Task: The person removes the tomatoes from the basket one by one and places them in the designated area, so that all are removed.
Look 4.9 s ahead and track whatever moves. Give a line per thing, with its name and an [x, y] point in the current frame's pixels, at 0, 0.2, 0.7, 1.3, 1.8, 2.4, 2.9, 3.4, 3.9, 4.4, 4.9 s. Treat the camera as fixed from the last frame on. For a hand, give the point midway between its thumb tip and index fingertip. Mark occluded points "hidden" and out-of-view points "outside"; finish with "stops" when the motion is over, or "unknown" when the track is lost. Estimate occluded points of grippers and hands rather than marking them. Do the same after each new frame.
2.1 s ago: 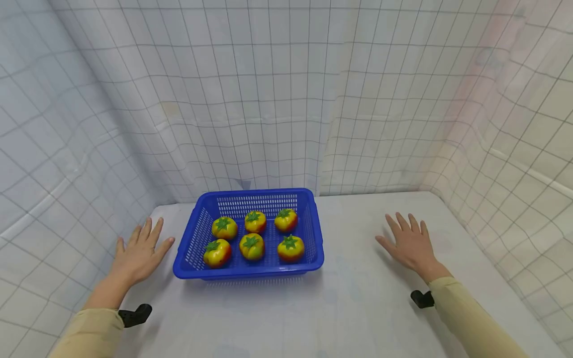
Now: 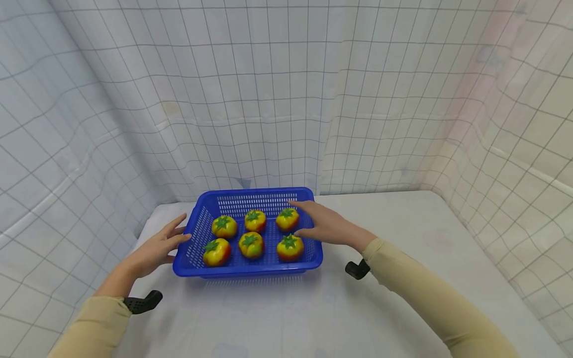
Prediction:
yellow-red tomato with green stem: [252, 246] [252, 246] [252, 246] [252, 246] [252, 246] [252, 246] [252, 246] [249, 247] [249, 248] [250, 241] [265, 216]
left hand: [181, 224] [181, 224] [181, 228] [179, 245] [183, 254] [185, 258] stops
right hand: [283, 218] [274, 221] [260, 225] [256, 235] [252, 238] [243, 237] [242, 241] [240, 245] [239, 248] [240, 241] [257, 217]

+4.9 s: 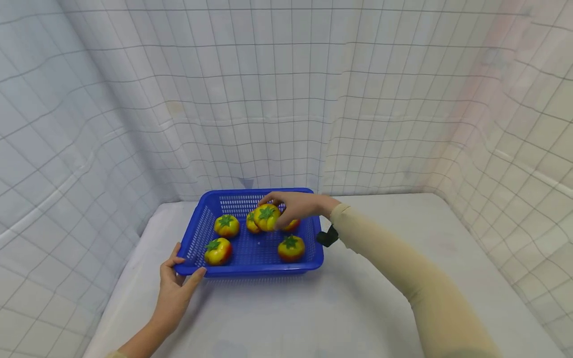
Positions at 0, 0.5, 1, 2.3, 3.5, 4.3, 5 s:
yellow-red tomato with green stem: [267, 217] [297, 199] [323, 195] [349, 207] [354, 217] stops
right hand: [258, 217] [289, 198] [315, 194] [342, 206] [346, 217] [345, 217] [351, 216]

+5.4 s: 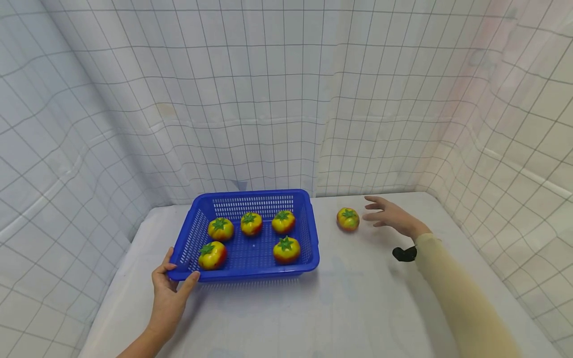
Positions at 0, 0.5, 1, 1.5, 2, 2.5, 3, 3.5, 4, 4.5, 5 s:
right hand: [355, 207] [347, 199] [323, 192] [284, 196] [246, 211] [224, 223] [216, 233] [210, 243] [207, 248] [205, 253] [203, 254]

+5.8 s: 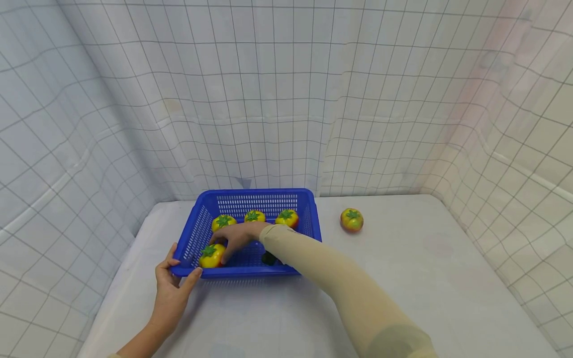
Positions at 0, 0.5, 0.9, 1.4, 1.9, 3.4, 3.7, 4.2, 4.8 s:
yellow-red tomato with green stem: [213, 256] [215, 252] [218, 243] [224, 231] [239, 217] [320, 191] [339, 190] [361, 195] [376, 199]
right hand: [206, 254] [208, 249] [211, 240] [218, 229] [232, 216] [313, 189] [332, 189] [354, 195] [370, 199]

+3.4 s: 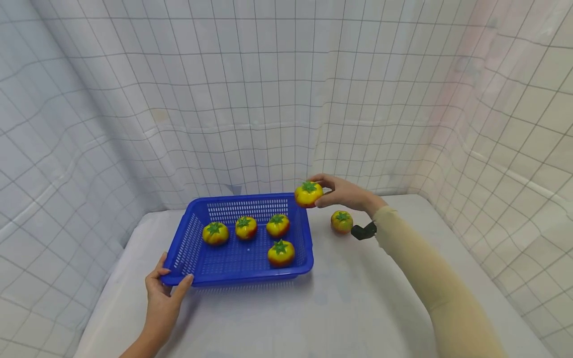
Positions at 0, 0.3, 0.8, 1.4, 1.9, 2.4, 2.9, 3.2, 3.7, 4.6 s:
yellow-red tomato with green stem: [309, 194] [327, 193] [349, 197] [363, 200] [368, 206] [369, 213] [369, 217] stops
right hand: [302, 193] [320, 192] [342, 197] [358, 201] [361, 206] [363, 213] [363, 217] stops

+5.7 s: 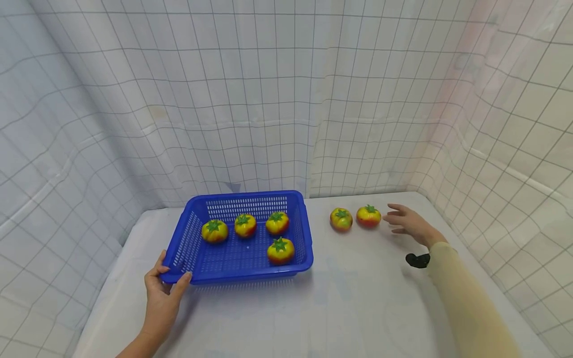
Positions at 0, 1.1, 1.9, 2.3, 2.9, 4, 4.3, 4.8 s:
right hand: [377, 211] [357, 198] [315, 197] [284, 199] [252, 209] [214, 220] [210, 220] [207, 222]

